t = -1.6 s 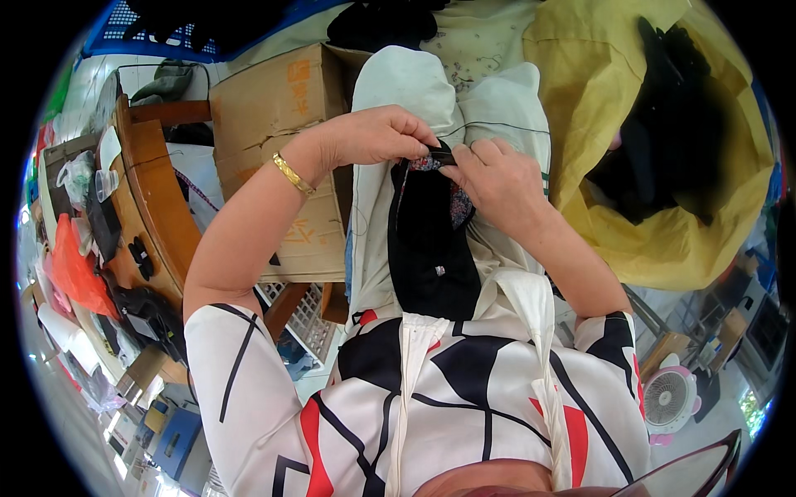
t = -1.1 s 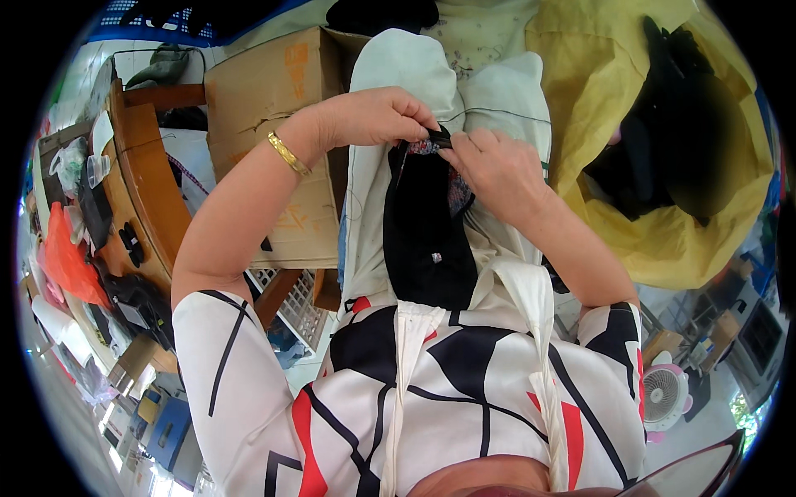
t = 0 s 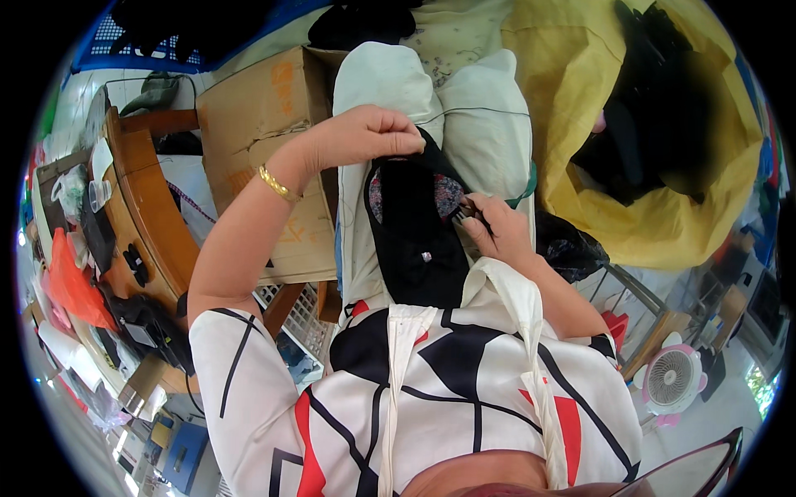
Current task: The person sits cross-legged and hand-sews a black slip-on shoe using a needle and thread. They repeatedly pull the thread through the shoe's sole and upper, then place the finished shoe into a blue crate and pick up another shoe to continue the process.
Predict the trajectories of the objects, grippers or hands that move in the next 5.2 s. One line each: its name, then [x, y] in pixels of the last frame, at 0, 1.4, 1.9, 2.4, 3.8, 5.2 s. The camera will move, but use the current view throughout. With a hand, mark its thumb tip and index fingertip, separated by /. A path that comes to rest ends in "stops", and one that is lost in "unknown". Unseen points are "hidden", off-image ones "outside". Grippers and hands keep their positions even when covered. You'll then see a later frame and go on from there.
black slip-on shoe with bow and floral lining: [418, 221] [358, 165] [377, 126] [397, 128] hidden hidden
left hand: [414, 154]/[417, 151] [306, 81]/[304, 64] [358, 111]/[356, 77] [370, 131]/[370, 99] [427, 61]/[426, 36] [334, 2]/outside
right hand: [462, 220]/[467, 200] [358, 168]/[362, 168] [376, 169]/[376, 147] [441, 115]/[414, 126] [468, 74]/[457, 58] unknown

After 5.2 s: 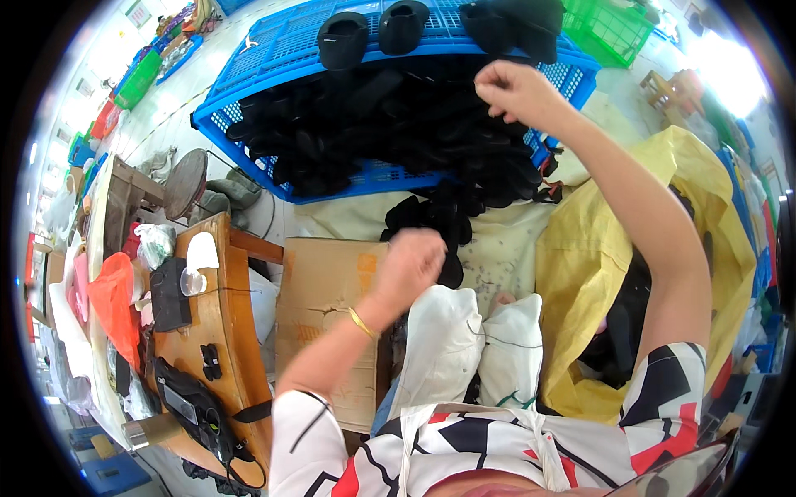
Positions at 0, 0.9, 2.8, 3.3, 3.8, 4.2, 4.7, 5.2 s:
black slip-on shoe with bow and floral lining: [532, 25] [532, 25] [516, 183] [428, 330] [446, 365] stops
plain black slip-on shoe: [342, 40] [342, 129] [330, 325] stops
black slip-on shoe with white side label: [403, 26] [420, 98] hidden hidden hidden hidden hidden hidden
left hand: [440, 256]/[440, 251] [357, 196]/[348, 188] [412, 318]/[413, 312] [422, 354]/[416, 320] [421, 371]/[414, 359] [448, 374]/[442, 386] [446, 378]/[443, 382] [458, 375]/[455, 376]
right hand: [479, 90]/[478, 87] [428, 163]/[426, 151] [556, 189]/[557, 173] [465, 369]/[467, 357] [479, 345]/[475, 339] [477, 364]/[477, 353] [487, 358]/[478, 348] [488, 348]/[476, 345]

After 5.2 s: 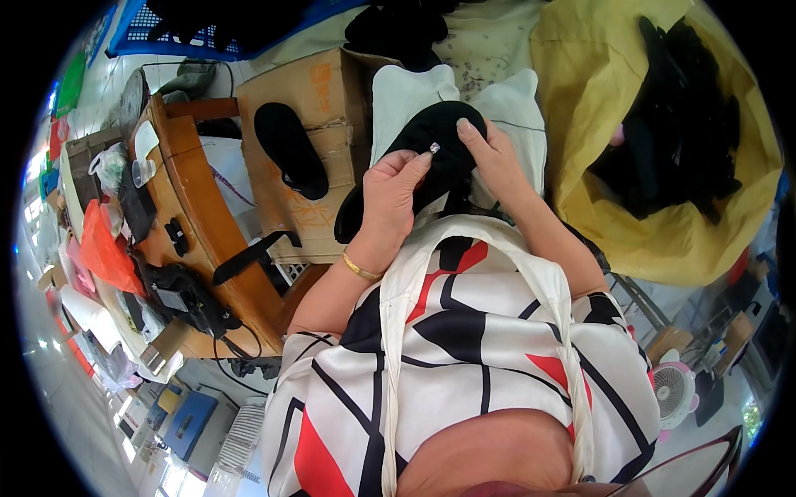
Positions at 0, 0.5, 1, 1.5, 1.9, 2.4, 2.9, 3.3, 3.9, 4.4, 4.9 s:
black slip-on shoe with bow and floral lining: [417, 162] [424, 163] [429, 159] [426, 158] [424, 160] [403, 163] [406, 167] [402, 150] [393, 160] [400, 146] [407, 59]
left hand: [427, 158]/[424, 161] [441, 164]/[438, 156] [445, 161]/[441, 154] [442, 163]/[438, 153] [411, 146]/[412, 162] [408, 144]/[407, 158] [391, 139]/[396, 166] [372, 131]/[398, 148] [441, 177]/[425, 185] [452, 170]/[424, 157] [380, 54]/[391, 44]
right hand: [462, 120]/[451, 124] [459, 137]/[473, 115] [461, 142]/[467, 136] [462, 138]/[465, 136] [470, 148]/[472, 129] [439, 133]/[432, 132] [443, 134]/[433, 131] [450, 148]/[442, 125] [460, 138]/[447, 124] [473, 131]/[462, 123] [418, 137]/[413, 113]

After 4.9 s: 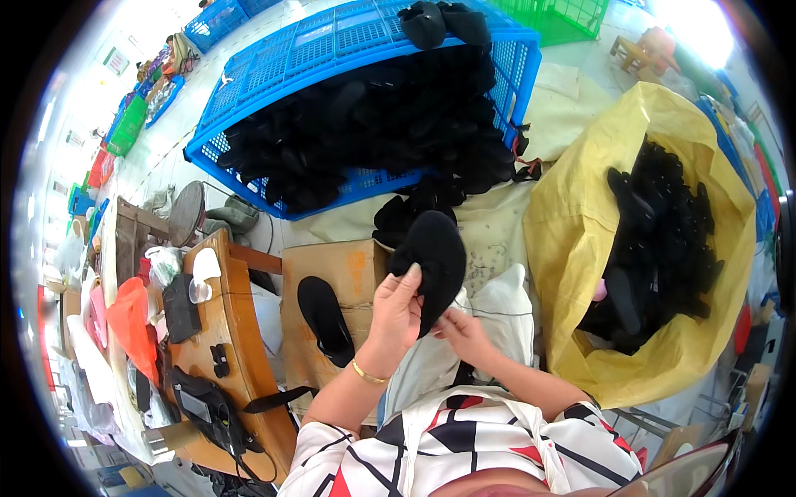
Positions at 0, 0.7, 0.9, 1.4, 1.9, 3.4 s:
black slip-on shoe with bow and floral lining: [429, 267] [389, 142] [338, 41] [346, 45] [346, 45] hidden
black slip-on shoe with bow and floral lining: [423, 25] [423, 25] [423, 25] [430, 22] [440, 178] [440, 275]
left hand: [415, 271]/[421, 262] [401, 176]/[391, 171] [356, 70]/[341, 70] [427, 36]/[407, 28] [443, 276]/[448, 270] [436, 267]/[435, 250]
right hand: [435, 328]/[432, 309] [418, 221]/[417, 193] [428, 231]/[419, 228] [458, 248]/[449, 250] [484, 221]/[462, 210] [452, 295]/[455, 280]

